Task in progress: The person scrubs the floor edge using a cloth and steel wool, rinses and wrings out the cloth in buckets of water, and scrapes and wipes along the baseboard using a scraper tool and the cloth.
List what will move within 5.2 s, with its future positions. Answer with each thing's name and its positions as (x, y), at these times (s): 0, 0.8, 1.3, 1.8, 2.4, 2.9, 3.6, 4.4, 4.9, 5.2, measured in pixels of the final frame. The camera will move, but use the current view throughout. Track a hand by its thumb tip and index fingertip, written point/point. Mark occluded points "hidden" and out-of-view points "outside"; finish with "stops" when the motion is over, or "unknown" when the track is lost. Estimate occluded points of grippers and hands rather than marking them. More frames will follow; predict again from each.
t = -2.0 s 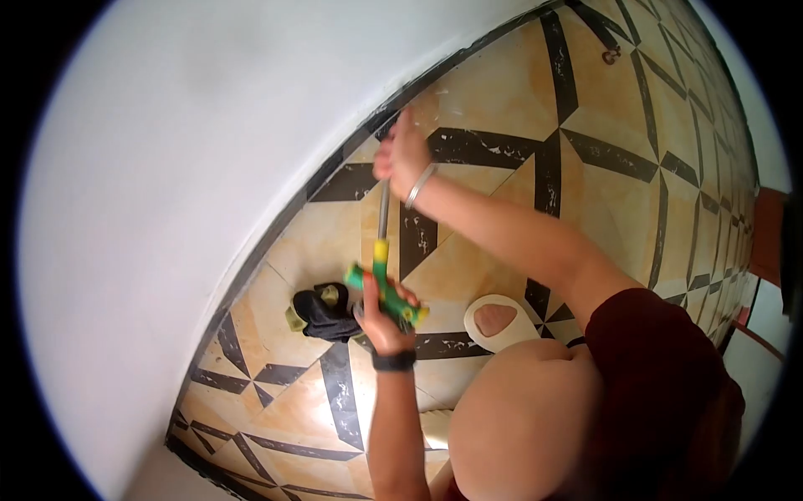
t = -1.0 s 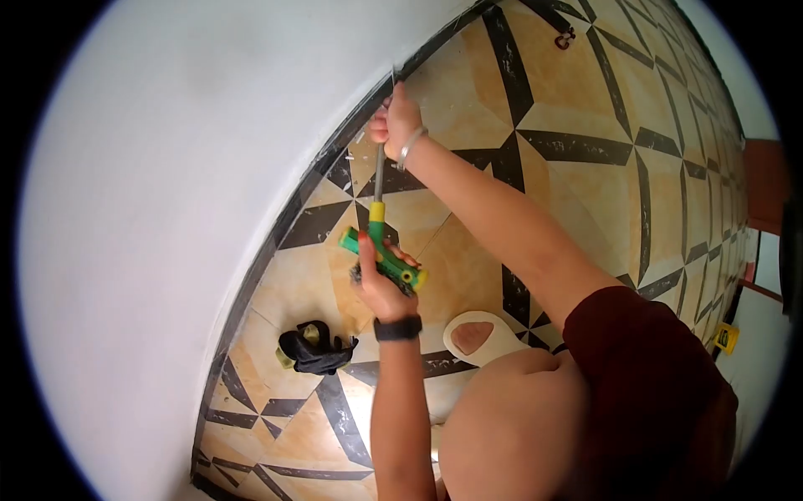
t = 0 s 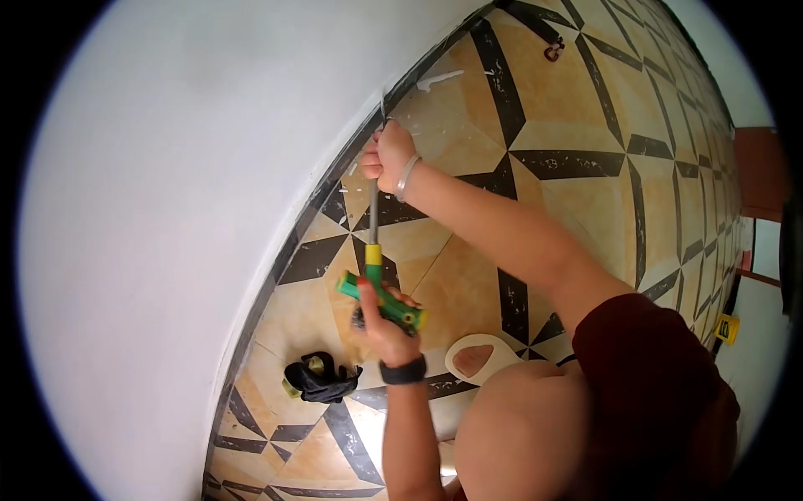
metal scraper with green and yellow T-handle: (374, 223) (377, 458) (360, 437) (357, 426) (353, 433) stops
black and olive green cloth: (320, 378) (320, 378) (339, 315) (494, 55) (407, 156) (381, 117) (379, 193) (508, 195) (337, 277) (507, 100)
steel wool scrubber: (360, 319) outside hidden hidden (315, 393) (370, 364) (370, 363) (369, 378) (408, 371) (387, 377)
left hand: (363, 285)/(384, 285) outside (328, 463)/(320, 452) (310, 454)/(304, 434) (321, 386)/(315, 365) (368, 364)/(358, 350) (371, 365)/(359, 350) (375, 369)/(371, 353) (408, 364)/(408, 346) (390, 372)/(387, 357)
right hand: (383, 128)/(379, 136) (336, 348)/(327, 331) (362, 328)/(337, 308) (491, 65)/(505, 50) (411, 153)/(415, 132) (385, 116)/(402, 96) (396, 191)/(391, 161) (517, 207)/(520, 180) (365, 288)/(350, 278) (501, 111)/(505, 87)

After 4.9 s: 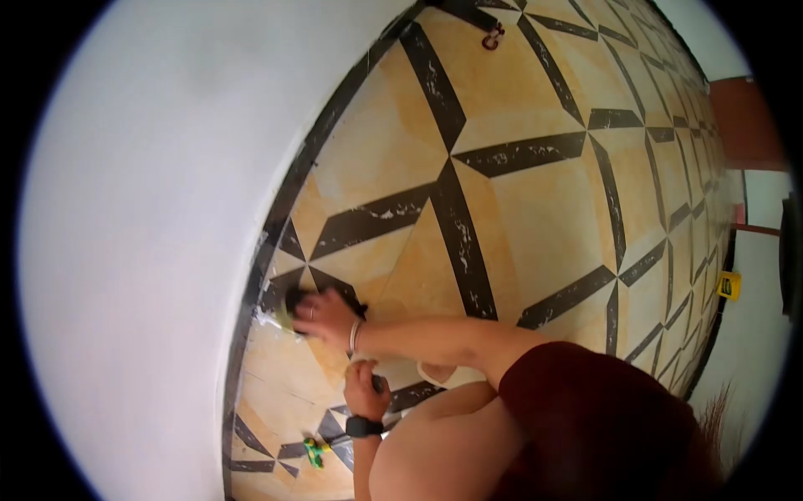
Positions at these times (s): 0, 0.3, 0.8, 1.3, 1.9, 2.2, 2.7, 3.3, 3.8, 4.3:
metal scraper with green and yellow T-handle: (341, 442) (341, 442) (341, 442) (341, 442) (341, 442) (341, 442) (317, 484) (345, 412) (379, 183) (339, 207)
black and olive green cloth: (299, 307) (439, 104) (312, 205) (321, 368) (323, 149) (262, 285) (304, 380) (312, 381) stops
steel wool scrubber: (376, 385) (360, 391) (316, 391) (337, 394) (309, 446) (317, 449) (372, 438) (343, 436) (348, 410) (362, 405)
left hand: (377, 378)/(374, 362) (363, 387)/(357, 374) (322, 383)/(310, 370) (308, 379)/(310, 358) (311, 435)/(305, 432) (321, 439)/(323, 440) (353, 428)/(357, 425) (344, 439)/(340, 436) (345, 403)/(332, 400) (367, 397)/(353, 399)
right hand: (324, 314)/(308, 307) (431, 118)/(433, 91) (309, 232)/(307, 221) (317, 360)/(298, 359) (323, 140)/(327, 124) (259, 285)/(254, 270) (330, 407)/(314, 398) (362, 408)/(347, 394) (365, 239)/(392, 232) (323, 254)/(348, 237)

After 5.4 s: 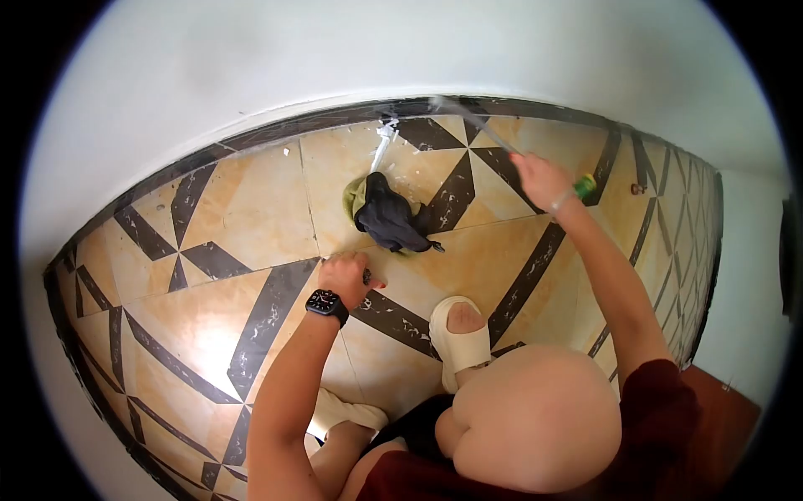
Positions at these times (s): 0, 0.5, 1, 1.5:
metal scraper with green and yellow T-handle: (508, 148) (520, 160) (501, 152) (484, 156)
right hand: (518, 159)/(526, 172) (523, 168)/(530, 186) (510, 160)/(519, 179) (490, 160)/(501, 177)

